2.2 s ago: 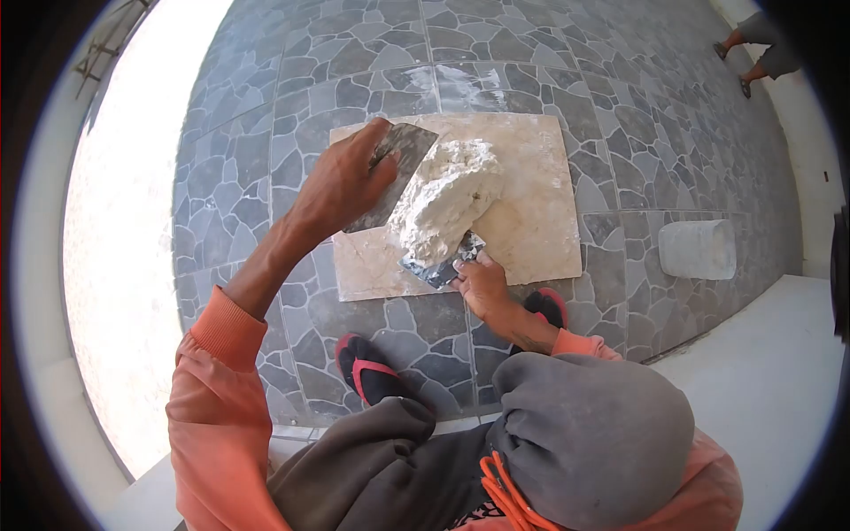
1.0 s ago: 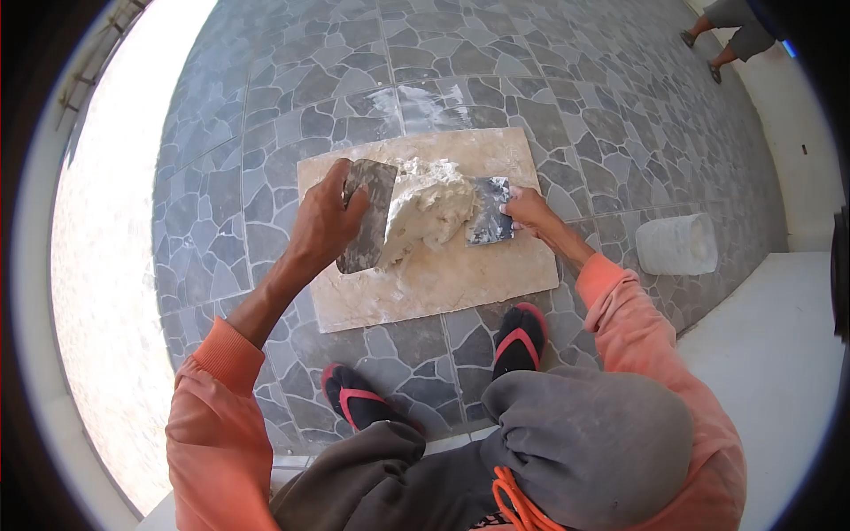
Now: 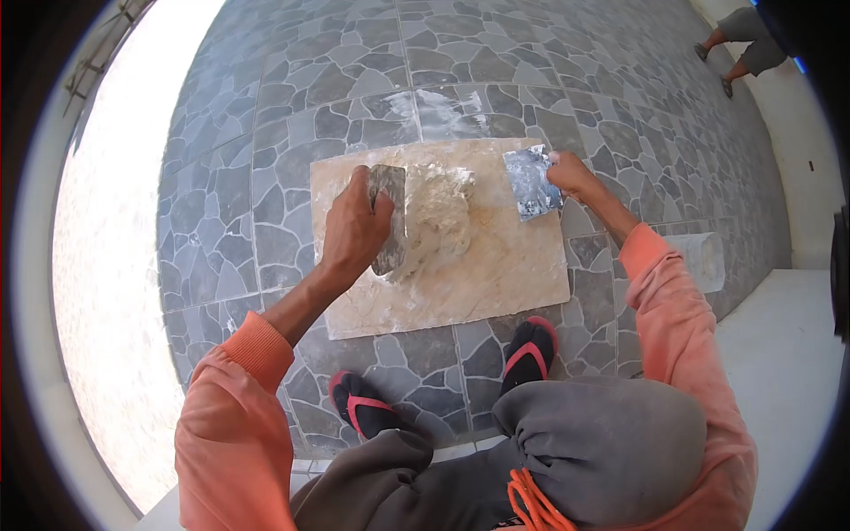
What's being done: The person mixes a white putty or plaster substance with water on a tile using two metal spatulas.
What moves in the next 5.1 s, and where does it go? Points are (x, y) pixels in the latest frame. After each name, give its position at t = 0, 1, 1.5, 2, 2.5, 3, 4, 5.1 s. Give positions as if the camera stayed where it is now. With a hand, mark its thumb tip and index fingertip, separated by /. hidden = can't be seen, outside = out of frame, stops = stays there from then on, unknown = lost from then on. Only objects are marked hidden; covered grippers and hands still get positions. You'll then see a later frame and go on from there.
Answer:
large gray metal spatula: (388, 219) (405, 210) (367, 227) (427, 209) (361, 216) (377, 229) (378, 219) (353, 220)
small shiny metal spatula: (533, 182) (436, 203) (479, 238) (445, 217) (550, 196) (468, 215) (485, 260) (494, 168)
lump of white putty: (433, 218) (418, 251) (425, 223) (380, 208) (411, 217) (422, 216) (414, 225) (410, 214)
left hand: (382, 195)/(368, 181) (401, 179)/(386, 166) (363, 201)/(350, 189) (422, 201)/(410, 186) (357, 191)/(343, 174) (372, 204)/(358, 194) (377, 192)/(364, 178) (348, 194)/(334, 178)
right hand: (545, 174)/(535, 166) (445, 192)/(439, 189) (496, 235)/(491, 223) (444, 215)/(438, 202) (563, 191)/(555, 184) (475, 214)/(473, 207) (501, 265)/(498, 255) (507, 154)/(503, 141)

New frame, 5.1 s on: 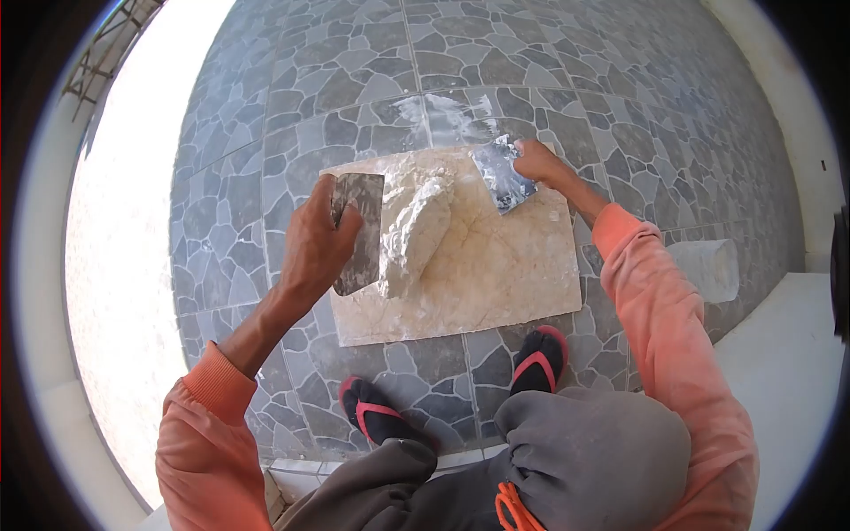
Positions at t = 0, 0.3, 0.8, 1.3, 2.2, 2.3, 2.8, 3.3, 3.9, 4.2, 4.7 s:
large gray metal spatula: (357, 232) (307, 174) (341, 195) (310, 274) (276, 273) (282, 277) (297, 275) (321, 265) (303, 266) (286, 276) (267, 287)
small shiny metal spatula: (505, 174) (463, 185) (449, 233) (438, 226) (413, 228) (384, 209) (400, 211) (420, 133) (431, 226) (395, 160) (356, 196)
lump of white putty: (414, 226) (396, 226) (417, 244) (390, 266) (356, 257) (350, 262) (378, 244) (387, 226) (398, 235) (394, 239) (407, 235)
left hand: (352, 207)/(338, 190) (304, 133)/(274, 105) (312, 180)/(299, 180) (276, 272)/(276, 268) (244, 279)/(243, 273) (248, 281)/(246, 277) (263, 277)/(253, 279) (287, 265)/(279, 267) (269, 267)/(267, 262) (252, 283)/(253, 276) (233, 297)/(233, 288)
right hand: (518, 160)/(514, 146) (464, 173)/(453, 164) (473, 245)/(458, 234) (470, 219)/(460, 220) (440, 214)/(425, 220) (415, 199)/(408, 203) (425, 211)/(423, 214) (419, 121)/(412, 122) (464, 234)/(441, 235) (409, 141)/(394, 136) (350, 188)/(345, 195)

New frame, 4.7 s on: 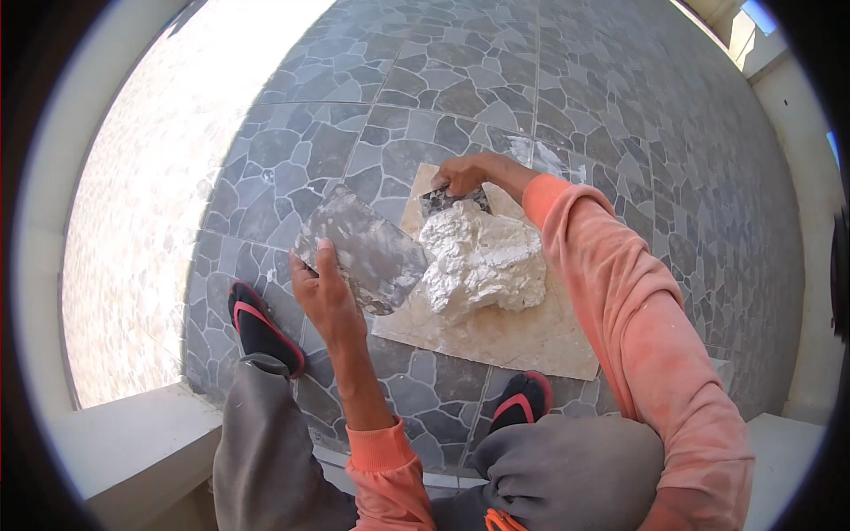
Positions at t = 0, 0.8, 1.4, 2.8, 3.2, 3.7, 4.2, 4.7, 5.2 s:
large gray metal spatula: (363, 250) (334, 260) (311, 260) (293, 291) (302, 284) (300, 282) (308, 280) (331, 276) (315, 280)
small shiny metal spatula: (453, 203) (455, 178) (444, 254) (455, 299) (517, 296) (420, 213) (452, 270) (503, 250) (448, 171)
lump of white putty: (481, 259) (477, 269) (479, 274) (484, 276) (486, 275) (485, 276) (487, 295) (486, 301) (478, 284)
left hand: (323, 242)/(322, 233) (289, 254)/(286, 245) (267, 260)/(271, 251) (240, 301)/(244, 290) (250, 295)/(252, 281) (246, 291)/(251, 282) (256, 289)/(256, 270) (277, 273)/(276, 260) (271, 279)/(273, 270)
right hand: (452, 194)/(442, 197) (464, 162)/(449, 161) (458, 224)/(440, 236) (476, 315)/(481, 306) (542, 304)/(526, 304) (411, 205)/(397, 207) (480, 263)/(470, 269) (534, 239)/(516, 231) (447, 155)/(438, 149)

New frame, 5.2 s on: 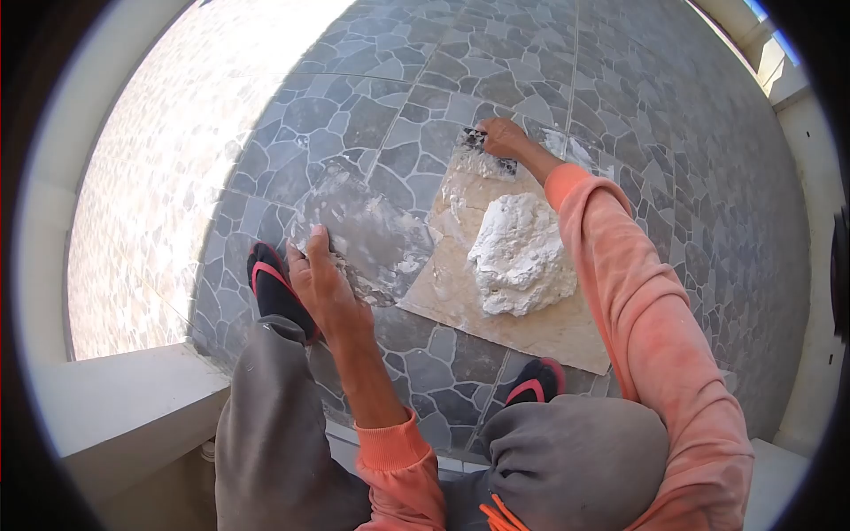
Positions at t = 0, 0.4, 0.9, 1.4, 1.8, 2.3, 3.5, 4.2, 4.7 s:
large gray metal spatula: (361, 234) (360, 235) (424, 219) (482, 234) (545, 271) (559, 274) (545, 255) (521, 250) (535, 244)
small shiny metal spatula: (486, 154) (462, 232) (537, 270) (595, 251) (610, 293) (601, 290) (585, 260) (579, 323) (591, 318)
lump of white putty: (523, 254) (521, 266) (527, 269) (553, 279) (545, 278) (545, 278) (547, 271) (529, 257) (529, 257)
left hand: (316, 227)/(316, 220) (318, 227)/(316, 217) (386, 203)/(378, 199) (460, 213)/(462, 212) (533, 246)/(543, 243) (537, 245)/(543, 246) (570, 224)/(547, 214) (528, 218)/(514, 209) (541, 210)/(524, 208)
right hand: (487, 138)/(478, 132) (477, 212)/(459, 218) (558, 291)/(547, 282) (606, 257)/(600, 256) (613, 321)/(620, 294) (618, 310)/(612, 289) (608, 278)/(603, 268) (589, 343)/(584, 321) (580, 336)/(581, 322)

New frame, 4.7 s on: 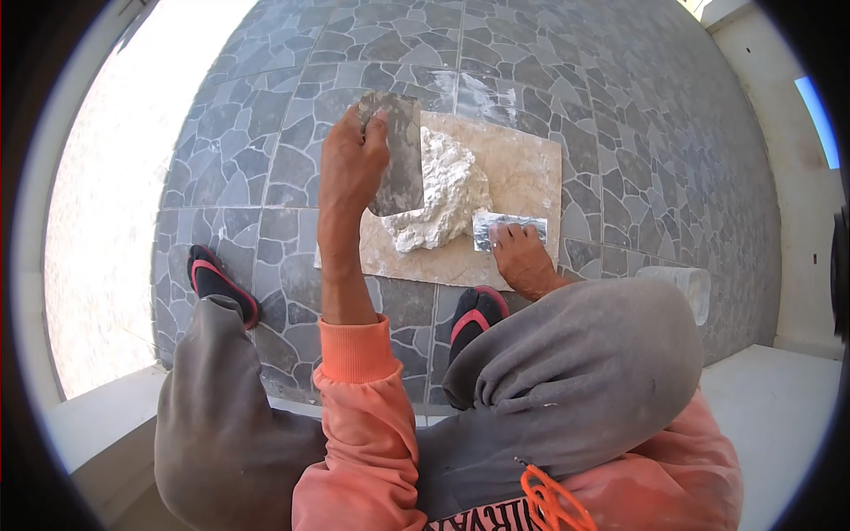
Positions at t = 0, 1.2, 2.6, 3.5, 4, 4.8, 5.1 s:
large gray metal spatula: (392, 154) (379, 151) (346, 148) (333, 153) (335, 174) (416, 176) (448, 179)
small shiny metal spatula: (509, 231) (512, 218) (492, 246) (485, 270) (436, 273) (452, 193) (469, 167)
lump of white putty: (440, 194) (440, 194) (440, 194) (440, 194) (439, 193) (435, 191) (423, 202)
left hand: (381, 118)/(375, 125) (356, 116)/(357, 116) (303, 118)/(295, 122) (290, 123)/(298, 127) (296, 147)/(299, 154) (422, 149)/(417, 145) (455, 145)/(452, 142)
right hand: (501, 252)/(499, 237) (508, 235)/(506, 225) (486, 272)/(479, 250) (500, 261)/(495, 256) (445, 277)/(449, 273) (465, 202)/(459, 194) (458, 171)/(451, 168)

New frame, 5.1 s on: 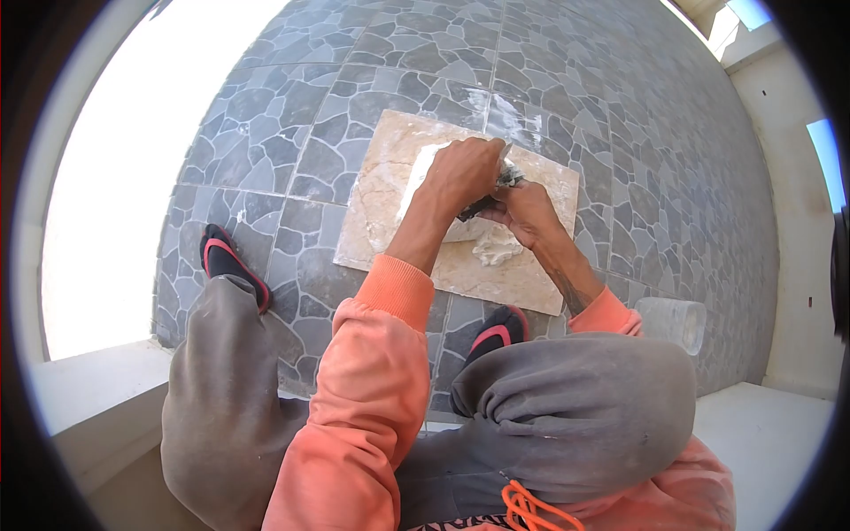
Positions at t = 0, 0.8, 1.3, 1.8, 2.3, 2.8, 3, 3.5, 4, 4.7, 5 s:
large gray metal spatula: (483, 194) (404, 183) (427, 180) (431, 177) (427, 174) (425, 172) (427, 172) stops
small shiny metal spatula: (502, 185) (525, 247) (525, 271) (527, 276) (524, 255) (513, 262) (514, 261) (527, 236) (536, 228) (533, 209) (536, 217)
lump of white putty: (458, 212) (476, 201) stops
left hand: (495, 163)/(490, 159) (384, 157)/(386, 157) (408, 150)/(410, 150) (412, 144)/(408, 148) (406, 142)/(408, 145) (399, 140)/(404, 145) (402, 141)/(406, 144) (412, 139)/(404, 144) (411, 141)/(401, 143) (413, 140)/(414, 142) (412, 138)/(396, 139)
right hand: (492, 187)/(485, 184) (538, 272)/(537, 260) (529, 292)/(527, 275) (519, 294)/(517, 281) (513, 278)/(514, 268) (509, 277)/(510, 272) (508, 275)/(507, 264) (521, 252)/(523, 246) (533, 244)/(533, 238) (531, 222)/(532, 218) (531, 237)/(531, 233)

